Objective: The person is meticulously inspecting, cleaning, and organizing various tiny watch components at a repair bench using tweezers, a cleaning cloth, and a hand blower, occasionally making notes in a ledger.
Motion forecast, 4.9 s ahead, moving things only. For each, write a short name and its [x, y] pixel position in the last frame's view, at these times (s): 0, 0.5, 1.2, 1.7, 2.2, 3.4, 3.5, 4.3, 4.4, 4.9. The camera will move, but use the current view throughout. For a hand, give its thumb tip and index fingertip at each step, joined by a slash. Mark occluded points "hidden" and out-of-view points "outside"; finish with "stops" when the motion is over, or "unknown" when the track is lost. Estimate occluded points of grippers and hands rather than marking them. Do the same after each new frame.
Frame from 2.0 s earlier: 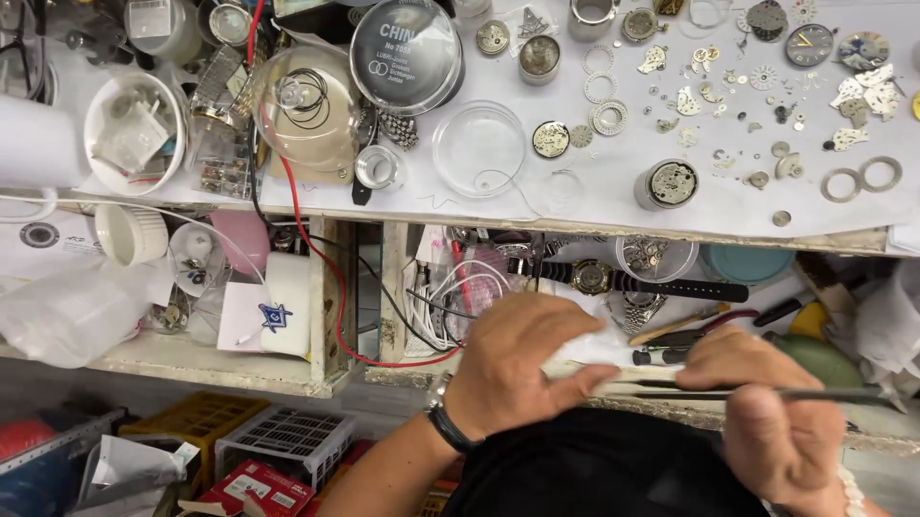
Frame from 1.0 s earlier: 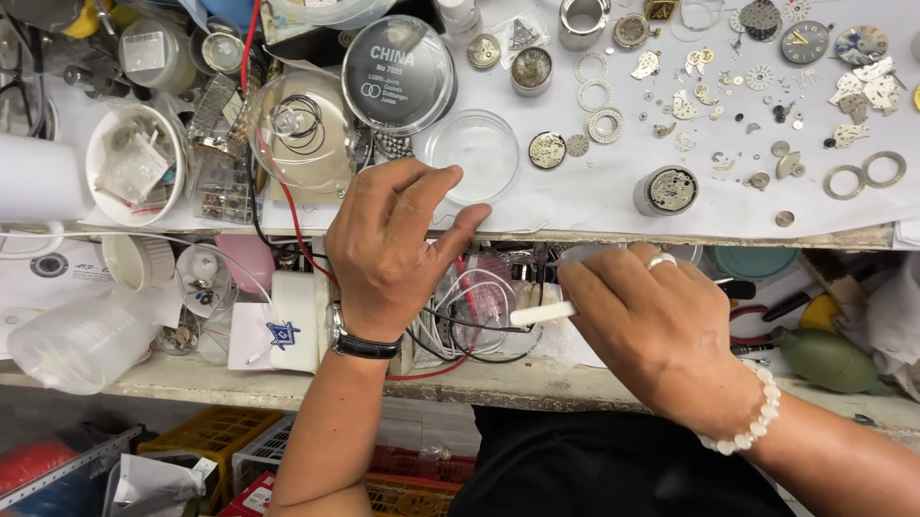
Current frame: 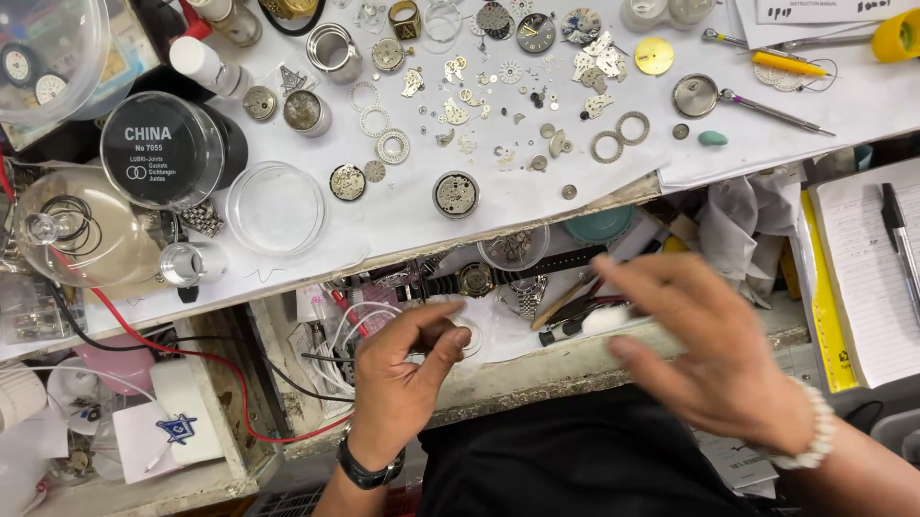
steel tweezers: [658, 362] [783, 303] [730, 288] [767, 303] [787, 301] [420, 282] [435, 273] [463, 257] [481, 248] [475, 250]
wooden-handled brush: [563, 302] [563, 302] [563, 302] [563, 302] [563, 302] [563, 302] [563, 302] [597, 328] [604, 333] [637, 359]
thin coiled wire spring: [466, 339] [486, 323] [536, 195] hidden hidden hidden hidden [643, 151] stops
left hand: [461, 334]/[457, 312] [478, 319]/[480, 306] [545, 141]/[532, 141] [707, 98]/[696, 115] [688, 145]/[695, 104] [487, 256]/[455, 234] [489, 249]/[464, 228] [516, 236]/[493, 216] [524, 234]/[501, 216] [523, 231]/[503, 214]
right hand: [611, 333]/[603, 273] [883, 285]/[812, 247] [761, 275]/[724, 291] [781, 296]/[754, 335] [807, 295]/[749, 288] [704, 271]/[700, 261] [669, 282]/[669, 273] [556, 314]/[558, 323] [555, 320]/[543, 323] [623, 362]/[629, 352]

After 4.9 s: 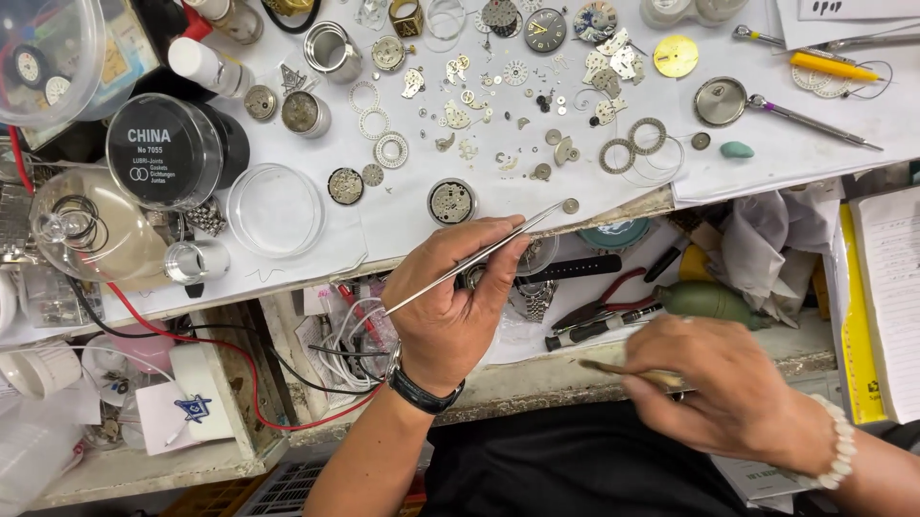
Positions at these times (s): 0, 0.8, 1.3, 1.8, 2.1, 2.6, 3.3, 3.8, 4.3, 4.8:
steel tweezers: [471, 260] [188, 297] [197, 293] [200, 293] [197, 294] [217, 338] [224, 310] stops
wooden-handled brush: [644, 375] [220, 190] [233, 179] [235, 177] [221, 184] [230, 151] [225, 169] [224, 160] [229, 158] [228, 166]
small round metal watch barrel: [571, 205] [242, 228] [238, 222] [233, 227] [221, 229] [209, 230] [211, 222] [211, 221] [213, 220] [220, 227]
left hand: [523, 242]/[502, 224] [208, 270]/[185, 265] [220, 263]/[186, 263] [223, 262]/[187, 263] [219, 262]/[185, 264] [240, 293]/[200, 291] [215, 288]/[229, 282] [216, 283]/[227, 281] [222, 280]/[230, 284] [227, 279]/[232, 281]
right hand: [627, 380]/[633, 370] [184, 202]/[211, 197] [203, 183]/[240, 192] [199, 176]/[237, 181] [193, 196]/[215, 192] [193, 153]/[220, 159] [190, 172]/[215, 171] [185, 165]/[221, 167] [193, 159]/[228, 168] [187, 160]/[230, 168]

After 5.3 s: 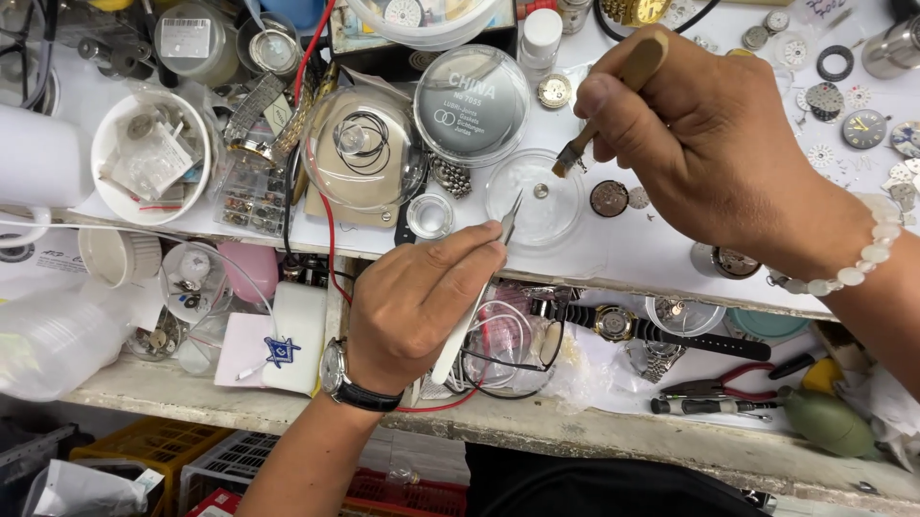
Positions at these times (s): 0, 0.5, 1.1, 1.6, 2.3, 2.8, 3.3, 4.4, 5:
steel tweezers: [477, 292] [495, 286] [495, 284] [494, 287] [394, 223] [390, 228] [396, 236] [826, 414] [752, 407]
wooden-handled brush: [609, 106] [579, 140] [573, 140] [570, 139] [656, 188] [635, 199] [619, 197] outside [886, 445]
small round metal watch barrel: [540, 191] [541, 189] [540, 188] [538, 193] [519, 197] [514, 199] [515, 201] [823, 293] [823, 293]
left hand: [495, 257]/[501, 248] [502, 255]/[514, 255] [505, 251]/[512, 254] [504, 252]/[513, 251] [434, 216]/[414, 209] [435, 218]/[412, 216] [443, 226]/[417, 224] [847, 390]/[850, 392] [801, 451]/[776, 401]
right hand: [586, 87]/[590, 118] [566, 130]/[572, 140] [559, 129]/[567, 136] [556, 123]/[566, 143] [641, 191]/[622, 181] [614, 207]/[600, 195] [604, 190]/[606, 180] outside outside/[857, 433]

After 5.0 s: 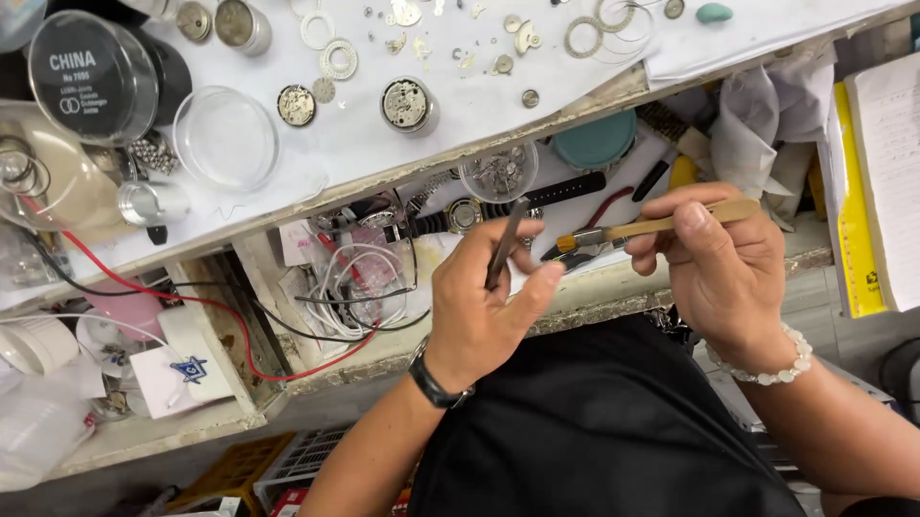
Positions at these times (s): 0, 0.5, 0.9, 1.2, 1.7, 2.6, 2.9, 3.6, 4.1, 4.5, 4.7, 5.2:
steel tweezers: [505, 247] [527, 228] [551, 247] [565, 258] [496, 260] [605, 201] [599, 213] [564, 231] [454, 249] [430, 223] [410, 238] [309, 285]
wooden-handled brush: [658, 225] [688, 204] outside outside outside outside outside outside outside outside outside hidden
green rubber hand blower: [695, 222] [695, 222] [695, 222] [695, 222] [695, 222] hidden hidden hidden [665, 219] [773, 213] [733, 110] [282, 109]
small round metal watch barrel: [529, 98] [529, 98] [529, 98] [529, 98] [529, 98] [529, 98] [529, 98] [515, 107] [497, 119] [431, 108] [385, 127] [194, 191]
left hand: [551, 270]/[533, 230] [589, 260]/[559, 219] [588, 258]/[646, 223] [576, 265]/[546, 268] [507, 273]/[526, 283] [492, 254]/[495, 236] [485, 229]/[497, 205] [547, 244]/[556, 229] [462, 235]/[461, 244] [440, 213]/[434, 222] [415, 233]/[412, 244] [320, 260]/[314, 270]
right hand: [687, 209]/[649, 225] [723, 217]/[701, 197] outside outside [725, 156]/[749, 99] [615, 213]/[607, 211] [607, 222]/[596, 220] [596, 282]/[574, 261] [651, 249]/[666, 204] [721, 226]/[722, 165] [770, 51]/[722, 2] [116, 81]/[206, 48]

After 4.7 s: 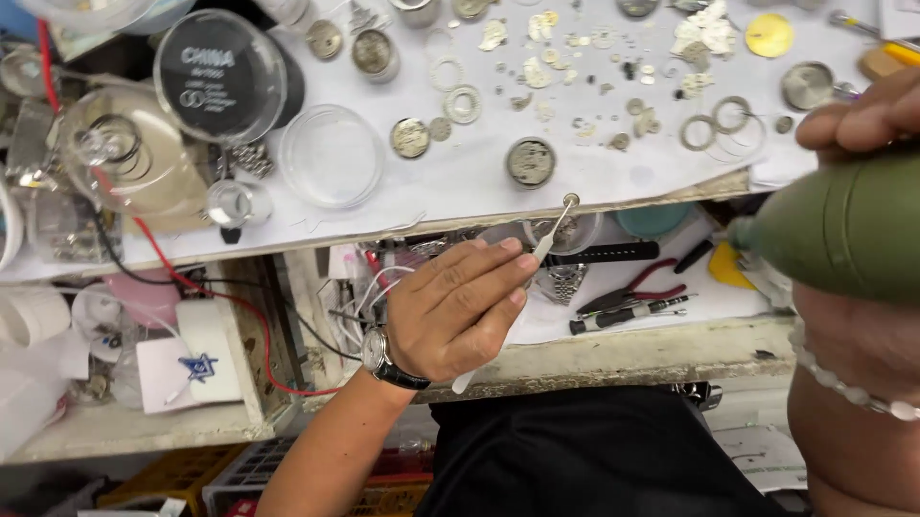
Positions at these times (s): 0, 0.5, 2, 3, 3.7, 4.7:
steel tweezers: [517, 292] [405, 320] [389, 265] [392, 260] [399, 257] [385, 245]
green rubber hand blower: [841, 230] [448, 167] [507, 207] [455, 198] [447, 178] [437, 209]
small round metal watch barrel: [571, 200] [380, 230] [438, 214] [435, 216] [444, 214] [423, 195]
left hand: [520, 286]/[522, 299] [419, 297]/[417, 307] [409, 255]/[399, 256] [406, 249]/[403, 246] [412, 256]/[403, 249] [395, 247]/[384, 243]
right hand: outside/[869, 142] [407, 136]/[431, 99] [530, 203]/[501, 137] [451, 154]/[452, 160] [478, 169]/[434, 115] [493, 198]/[430, 178]

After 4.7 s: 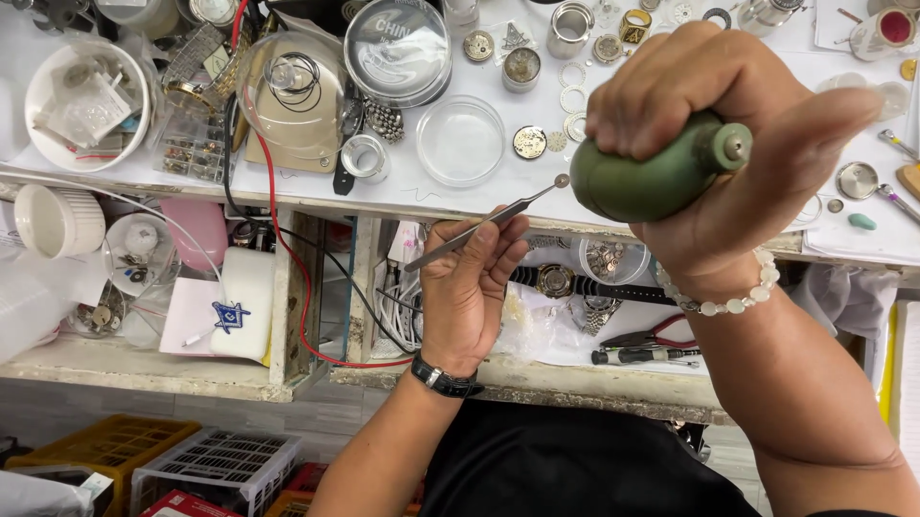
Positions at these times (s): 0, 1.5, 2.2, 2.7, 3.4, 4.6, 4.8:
steel tweezers: [479, 228] [480, 228] [530, 285] [535, 294] [630, 280] [666, 384] [780, 402]
green rubber hand blower: [650, 169] [660, 143] [632, 137] [645, 158] [798, 172] [776, 360] [860, 338]
small round metal watch barrel: [561, 181] [560, 183] [579, 198] [619, 203] [677, 210] [667, 205] [667, 205]
left hand: [489, 232]/[476, 227] [492, 235]/[476, 228] [538, 276]/[541, 282] [544, 279]/[545, 288] [644, 274]/[631, 288] [684, 364]/[693, 351] [748, 366]/[730, 355]
right hand: [859, 113]/[648, 146] [883, 26]/[677, 105] [747, 19]/[619, 106] [813, 56]/[627, 134] outside/[811, 128] [724, 380]/[757, 338] [742, 406]/[727, 338]

